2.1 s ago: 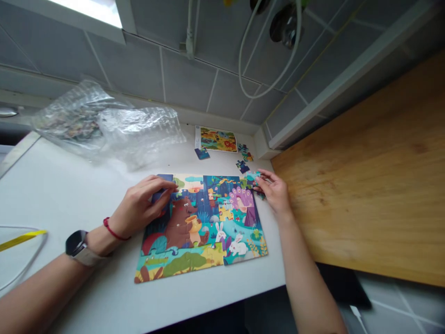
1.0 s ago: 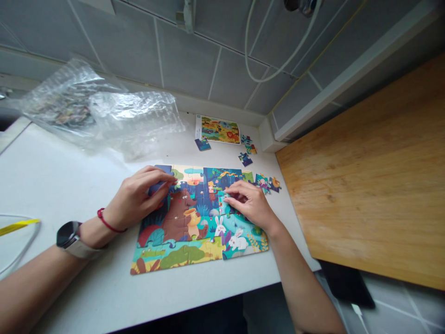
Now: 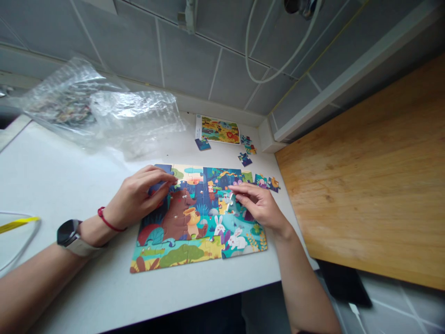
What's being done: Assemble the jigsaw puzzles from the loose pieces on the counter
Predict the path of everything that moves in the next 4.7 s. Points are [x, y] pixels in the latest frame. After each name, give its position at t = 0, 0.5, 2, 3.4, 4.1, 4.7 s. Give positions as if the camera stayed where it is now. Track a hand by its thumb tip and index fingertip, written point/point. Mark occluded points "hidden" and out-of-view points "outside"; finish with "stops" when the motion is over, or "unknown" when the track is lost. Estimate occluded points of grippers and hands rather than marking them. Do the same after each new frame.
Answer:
left hand: [170, 184]/[175, 185] [171, 185]/[176, 185] [171, 185]/[177, 185] [173, 184]/[177, 185] [162, 176]/[168, 172] [167, 177]/[167, 171]
right hand: [235, 196]/[227, 189] [240, 189]/[233, 180] [228, 212]/[224, 206] [228, 207]/[223, 196] [263, 172]/[263, 168] [260, 177]/[258, 174]

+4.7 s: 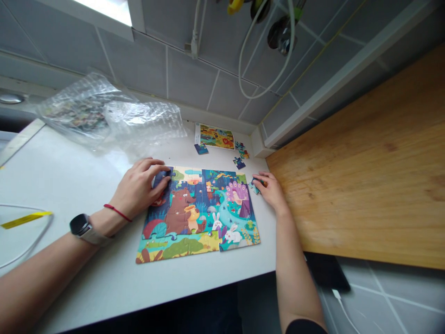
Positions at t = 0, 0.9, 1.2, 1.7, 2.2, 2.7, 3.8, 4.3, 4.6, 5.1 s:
teal and pink puzzle piece: [257, 184] [257, 181] [257, 177] [259, 174] [260, 172] hidden [250, 177] [249, 176] [251, 175] hidden
left hand: [171, 177]/[170, 172] [170, 177]/[170, 172] [167, 172]/[166, 169] [149, 164]/[157, 163] [153, 165]/[162, 169] [166, 173]/[168, 169] [168, 172]/[171, 170] [160, 168]/[163, 166] [163, 171]/[166, 169] [159, 170]/[163, 168]
right hand: [252, 179]/[251, 176] [253, 186]/[254, 177] [255, 181]/[254, 171] [257, 177]/[254, 171] [258, 172]/[254, 168] [227, 201]/[228, 177] [243, 178]/[241, 169] [242, 177]/[245, 168] [245, 175]/[246, 166] [249, 170]/[245, 163]

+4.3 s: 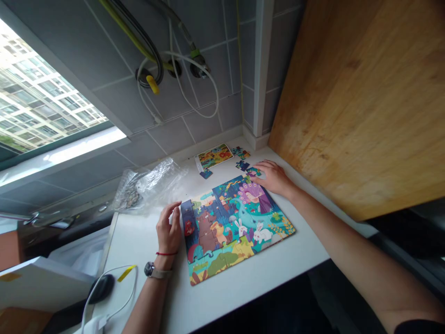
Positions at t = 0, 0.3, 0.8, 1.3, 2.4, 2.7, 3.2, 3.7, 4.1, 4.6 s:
dark blue puzzle piece with green leaves: [243, 165] [243, 165] [243, 165] [243, 162] [219, 217] [217, 214] [214, 208] [216, 196] [207, 196] [207, 196]
left hand: [177, 208]/[181, 205] [179, 209]/[183, 206] [176, 210]/[181, 206] [174, 208]/[180, 206] [183, 217]/[190, 214] [184, 217]/[190, 214] [189, 221]/[197, 218] [166, 212]/[174, 209] [169, 212]/[177, 210] [169, 211]/[178, 210]
right hand: [251, 177]/[250, 167] [252, 173]/[249, 165] [253, 167]/[247, 163] [243, 171]/[246, 162] [222, 228]/[214, 212] [219, 223]/[215, 210] [213, 201]/[217, 201] [214, 192]/[220, 188] [205, 192]/[210, 189] [205, 192]/[210, 189]

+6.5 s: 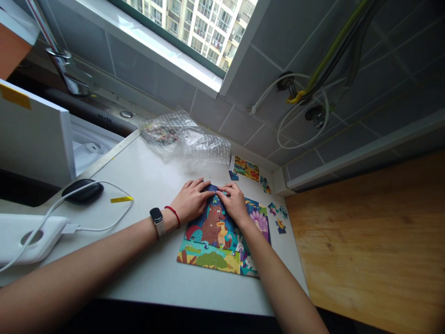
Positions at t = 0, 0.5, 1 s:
left hand: [206, 197]/[215, 193] [226, 247]/[221, 246] [222, 255]/[213, 260]

